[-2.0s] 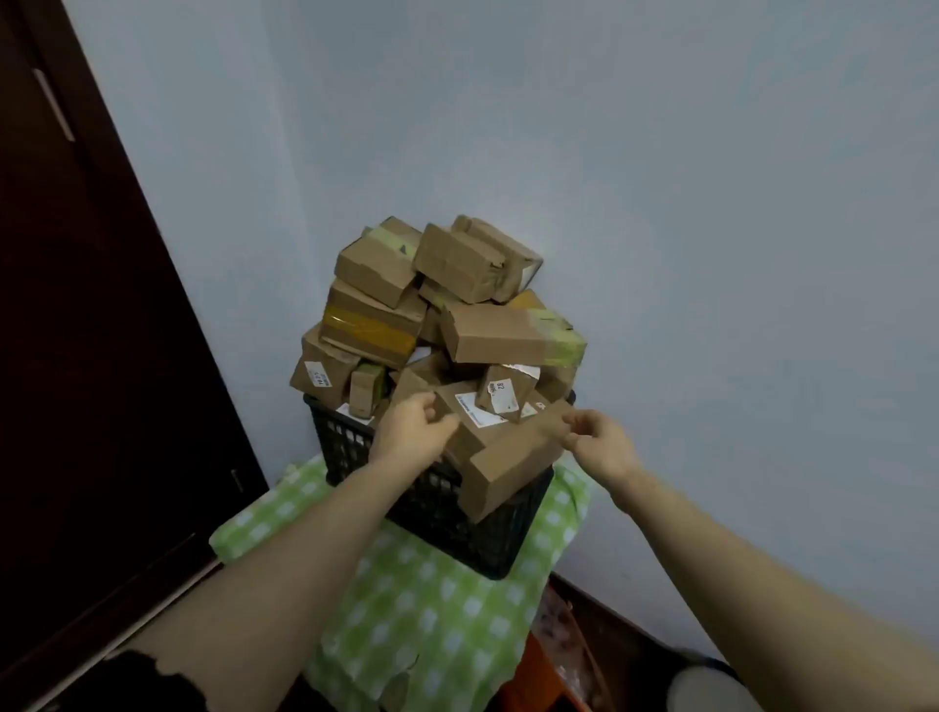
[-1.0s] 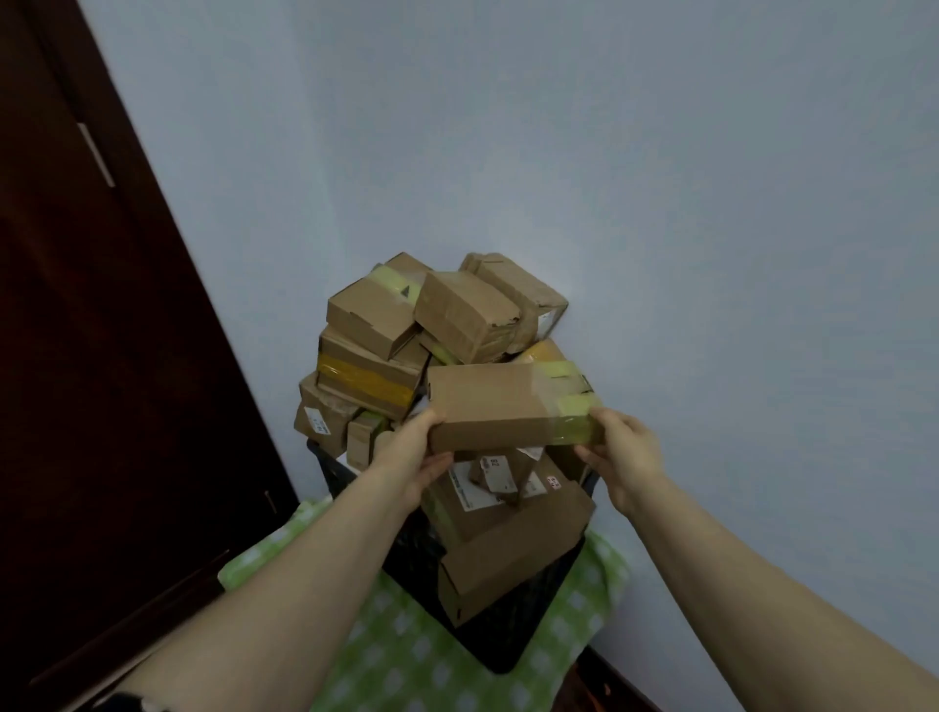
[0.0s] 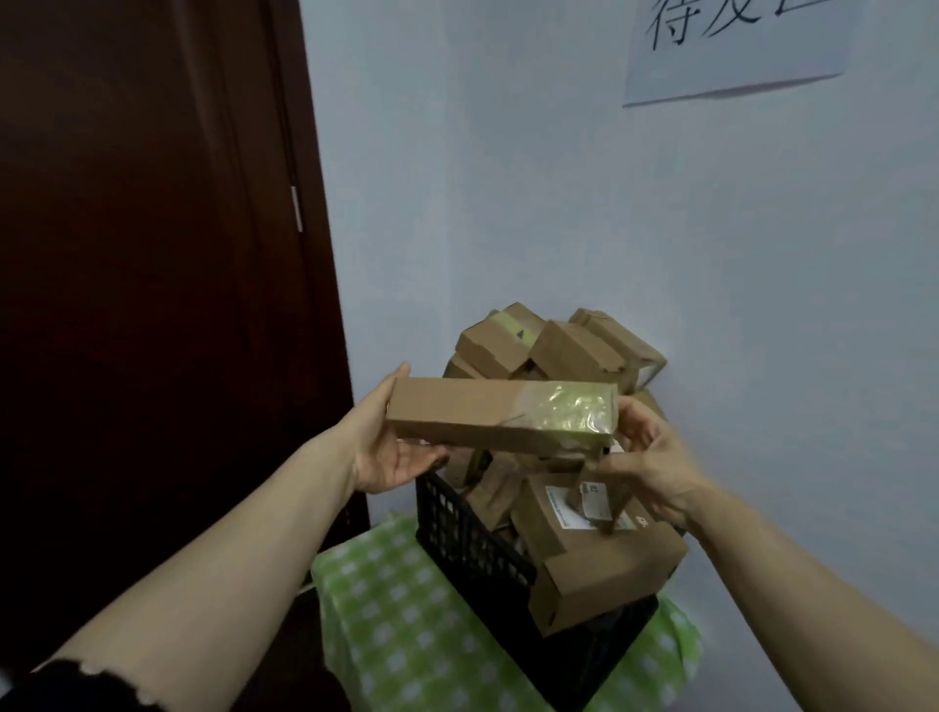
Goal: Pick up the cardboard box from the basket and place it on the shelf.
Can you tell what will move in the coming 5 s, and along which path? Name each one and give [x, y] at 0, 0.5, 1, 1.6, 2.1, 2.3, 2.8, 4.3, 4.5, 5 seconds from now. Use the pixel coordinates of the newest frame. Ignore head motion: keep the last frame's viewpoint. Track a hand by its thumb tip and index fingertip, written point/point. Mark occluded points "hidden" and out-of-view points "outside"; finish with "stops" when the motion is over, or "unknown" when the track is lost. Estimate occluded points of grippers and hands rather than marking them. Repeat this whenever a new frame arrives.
flat cardboard box with yellow-green tape: [502, 413] [455, 413] [421, 452] [374, 484] [379, 357] [371, 361] [352, 367] hidden hidden hidden
left hand: [415, 370]/[446, 422] [369, 452]/[388, 435] [368, 462]/[366, 423] [351, 453]/[379, 377] [333, 424]/[343, 403] [325, 429]/[338, 406] [309, 439]/[323, 416] unknown
right hand: [582, 474]/[585, 410] [550, 413]/[513, 444] [456, 430]/[470, 413] [406, 468]/[401, 421] [420, 401]/[414, 382] [413, 408]/[404, 382] [398, 410]/[390, 383] unknown

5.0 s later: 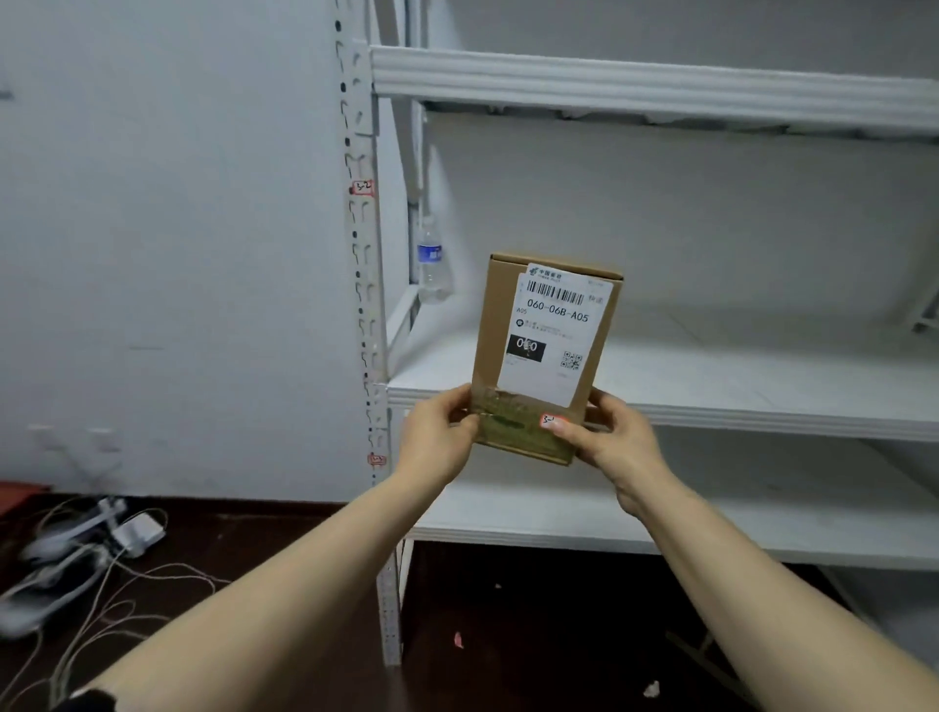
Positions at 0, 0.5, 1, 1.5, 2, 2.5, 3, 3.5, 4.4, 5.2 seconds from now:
flat cardboard box with yellow-green tape: [544, 358] [512, 301] [464, 174] outside outside outside outside outside outside hidden
left hand: [468, 423]/[489, 394] [458, 360]/[476, 326] [452, 236]/[402, 208] [462, 24]/outside [383, 2]/outside [408, 55]/outside [409, 54]/outside [408, 50]/[415, 4] [459, 68]/[463, 30] [890, 377]/[893, 346]
right hand: [544, 422]/[563, 387] [514, 356]/[518, 332] [476, 242]/[481, 209] [520, 3]/[523, 1] [484, 6]/outside [459, 22]/[462, 7] [450, 15]/outside [450, 20]/outside [490, 31]/outside outside

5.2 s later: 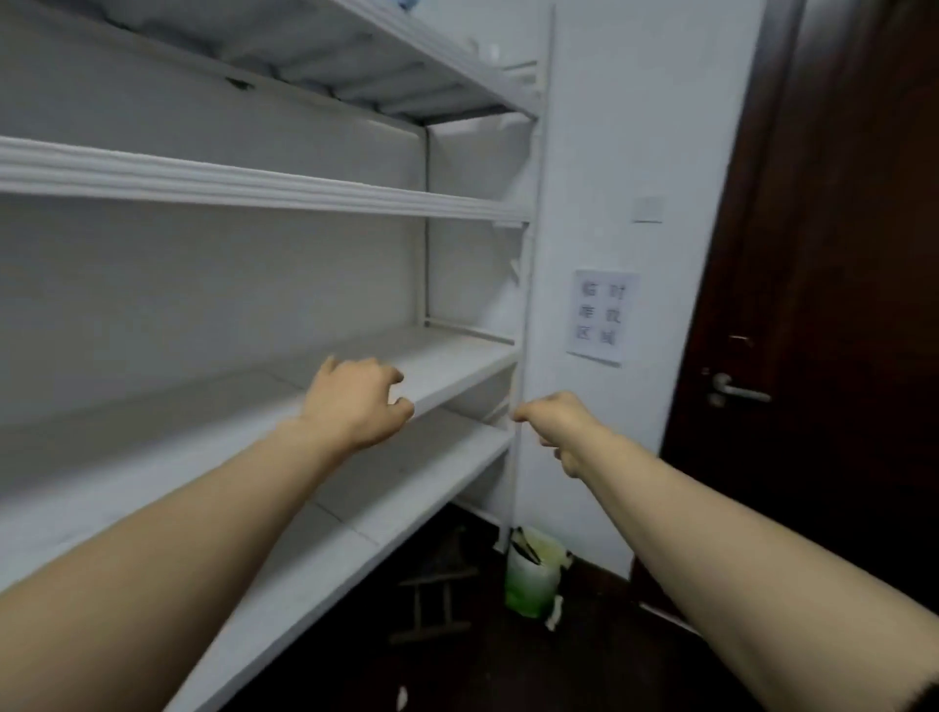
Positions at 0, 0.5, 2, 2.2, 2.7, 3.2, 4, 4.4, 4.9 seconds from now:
left hand: [405, 395]/[400, 371] outside unknown
right hand: [512, 414]/[524, 410] outside unknown

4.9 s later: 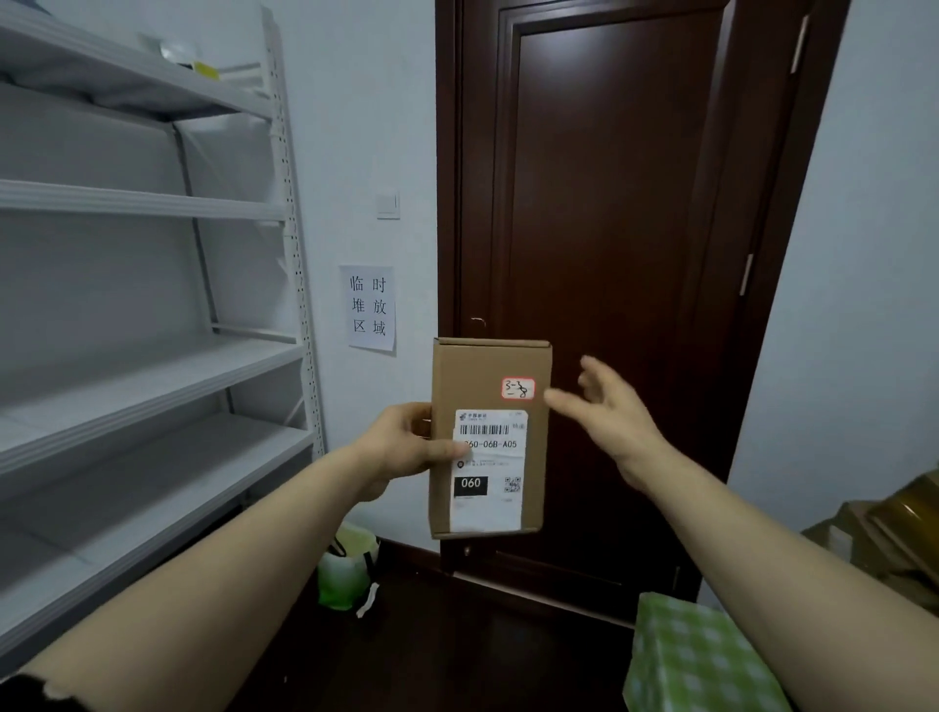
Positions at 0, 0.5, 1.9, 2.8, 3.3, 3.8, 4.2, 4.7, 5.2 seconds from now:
flat brown cardboard box with white label: [490, 437] [470, 421] outside [33, 534] [63, 535] [67, 534] [67, 530] [61, 524] [61, 524]
left hand: [467, 454]/[458, 423] [443, 442]/[439, 411] outside [19, 566]/outside [43, 562]/[30, 558] [48, 572]/[44, 574] [47, 569]/[44, 573] [66, 547]/[56, 548] [175, 485]/[166, 486]
right hand: [541, 392]/[581, 355] [502, 437]/[500, 401] outside [57, 544]/[53, 541] [75, 549]/[78, 541] [83, 547]/[86, 536] [84, 544]/[89, 536] [103, 526]/[123, 516] [194, 477]/[209, 475]

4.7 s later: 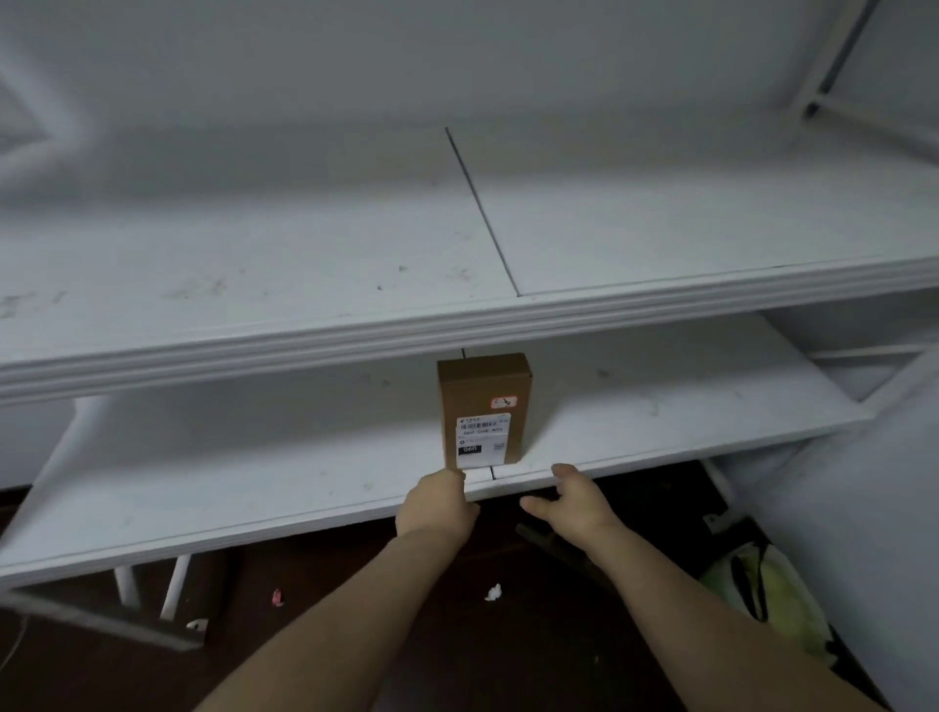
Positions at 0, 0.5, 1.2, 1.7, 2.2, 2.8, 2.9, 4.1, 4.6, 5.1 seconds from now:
left hand: [468, 499]/[461, 477] outside unknown
right hand: [522, 499]/[551, 474] outside unknown

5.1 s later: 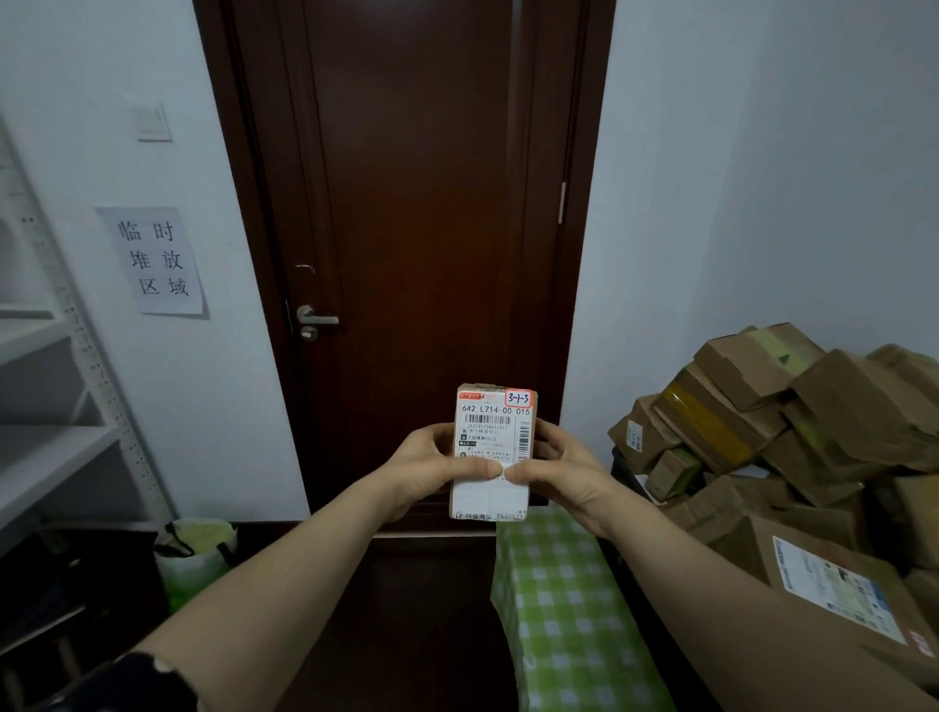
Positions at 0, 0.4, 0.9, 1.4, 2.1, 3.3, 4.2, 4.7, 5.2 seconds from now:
small box with red-and-white label: [493, 452] [392, 453] [123, 478] outside hidden hidden hidden hidden hidden
left hand: [499, 473]/[485, 435] [395, 475]/[382, 441] [125, 504]/[122, 468] outside unknown
right hand: [503, 483]/[514, 425] [396, 492]/[419, 424] [134, 522]/[160, 432] outside unknown

